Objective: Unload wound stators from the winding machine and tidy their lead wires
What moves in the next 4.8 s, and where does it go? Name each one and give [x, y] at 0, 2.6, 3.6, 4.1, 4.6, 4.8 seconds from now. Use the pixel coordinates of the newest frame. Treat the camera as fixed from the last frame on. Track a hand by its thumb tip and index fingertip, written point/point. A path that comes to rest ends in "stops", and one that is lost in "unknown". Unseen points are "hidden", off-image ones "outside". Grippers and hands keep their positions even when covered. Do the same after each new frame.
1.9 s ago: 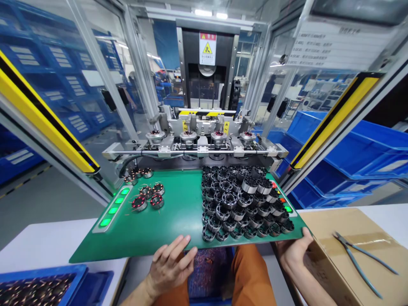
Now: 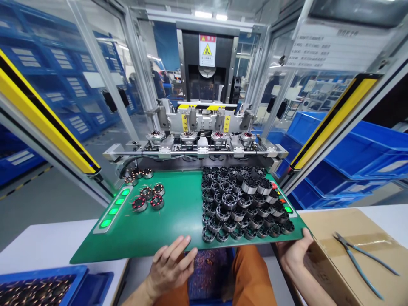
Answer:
left hand: [193, 254]/[194, 252] [208, 265]/[215, 245] [204, 263]/[213, 245] [203, 267]/[214, 249] [194, 259]/[199, 253] [194, 255]/[199, 251]

